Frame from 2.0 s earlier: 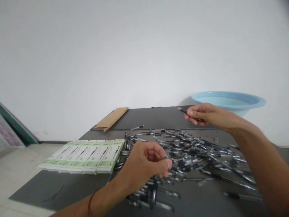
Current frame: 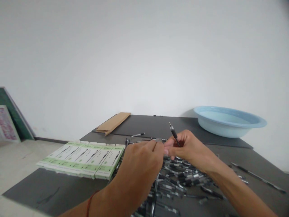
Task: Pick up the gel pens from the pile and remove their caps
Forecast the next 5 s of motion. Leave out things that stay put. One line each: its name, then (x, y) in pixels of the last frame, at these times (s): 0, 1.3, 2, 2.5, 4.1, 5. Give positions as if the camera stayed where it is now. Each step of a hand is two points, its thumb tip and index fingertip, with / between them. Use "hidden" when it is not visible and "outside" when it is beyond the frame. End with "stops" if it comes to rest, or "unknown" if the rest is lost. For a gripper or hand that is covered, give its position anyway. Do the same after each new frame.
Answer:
black gel pen: (176, 138) (177, 136) (177, 142) (178, 144) (183, 133) (174, 145)
silver pen tip cone: hidden (163, 155) (162, 154) (163, 153) (106, 128) (161, 145)
left hand: (157, 155)/(158, 158) (160, 154)/(164, 158) (160, 153)/(164, 156) (158, 155)/(163, 157) (100, 146)/(112, 132) (158, 147)/(160, 145)
right hand: (163, 158)/(163, 156) (163, 154)/(168, 160) (159, 163)/(163, 163) (160, 165)/(159, 155) (179, 135)/(178, 144) (170, 146)/(173, 159)

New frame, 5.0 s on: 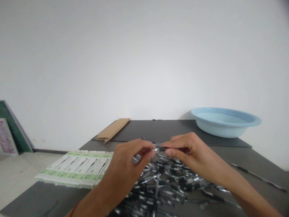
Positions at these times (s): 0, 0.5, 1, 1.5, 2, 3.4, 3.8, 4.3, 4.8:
black gel pen: (168, 149) (167, 151) (165, 152) (165, 154) (162, 151) (154, 148) (155, 149) (176, 147) (208, 121)
left hand: (153, 152)/(155, 150) (155, 155)/(157, 144) (152, 153)/(154, 154) (150, 155)/(158, 155) (148, 155)/(161, 154) (148, 149)/(150, 150) (149, 149)/(149, 149) (156, 154)/(158, 142) (143, 171)/(147, 170)
right hand: (164, 150)/(168, 163) (163, 153)/(168, 164) (161, 154)/(166, 165) (163, 156)/(168, 167) (160, 151)/(164, 166) (153, 153)/(157, 163) (153, 154)/(153, 154) (179, 148)/(184, 154) (206, 123)/(212, 130)

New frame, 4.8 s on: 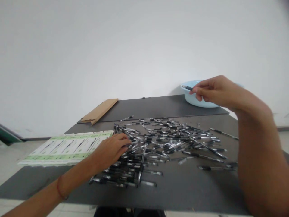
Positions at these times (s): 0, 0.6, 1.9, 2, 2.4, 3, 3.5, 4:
black gel pen: (193, 90) (187, 92) (182, 96) (181, 96) (181, 97) (177, 100) (166, 111) (177, 102)
clear pen cap: hidden hidden hidden hidden hidden (137, 108) (148, 114) hidden
left hand: (128, 145)/(132, 143) (151, 136)/(148, 137) (152, 134)/(153, 134) (153, 134)/(154, 133) (152, 130)/(155, 128) (133, 110)/(137, 109) (141, 122)/(148, 114) (77, 123)/(92, 121)
right hand: (191, 91)/(196, 99) (186, 94)/(193, 102) (182, 99)/(186, 105) (182, 100)/(187, 105) (182, 99)/(187, 106) (177, 103)/(184, 110) (166, 113)/(170, 121) (177, 105)/(184, 113)

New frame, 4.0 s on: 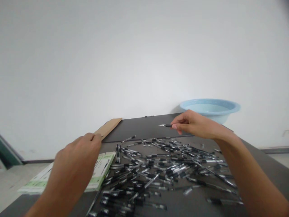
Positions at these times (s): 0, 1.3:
black gel pen: (173, 126) (163, 136)
left hand: (88, 147)/(99, 145) (153, 140)/(156, 137)
right hand: (172, 128)/(180, 136) (164, 140)/(164, 144)

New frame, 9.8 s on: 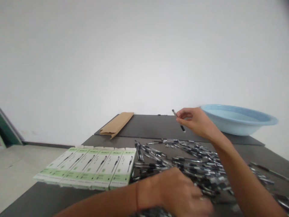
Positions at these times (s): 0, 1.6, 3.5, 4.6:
clear pen barrel with black grip: (179, 121) (241, 103) (245, 106) (237, 110)
right hand: (176, 119)/(176, 120) (241, 103)/(243, 102) (250, 106)/(242, 106) (243, 110)/(243, 111)

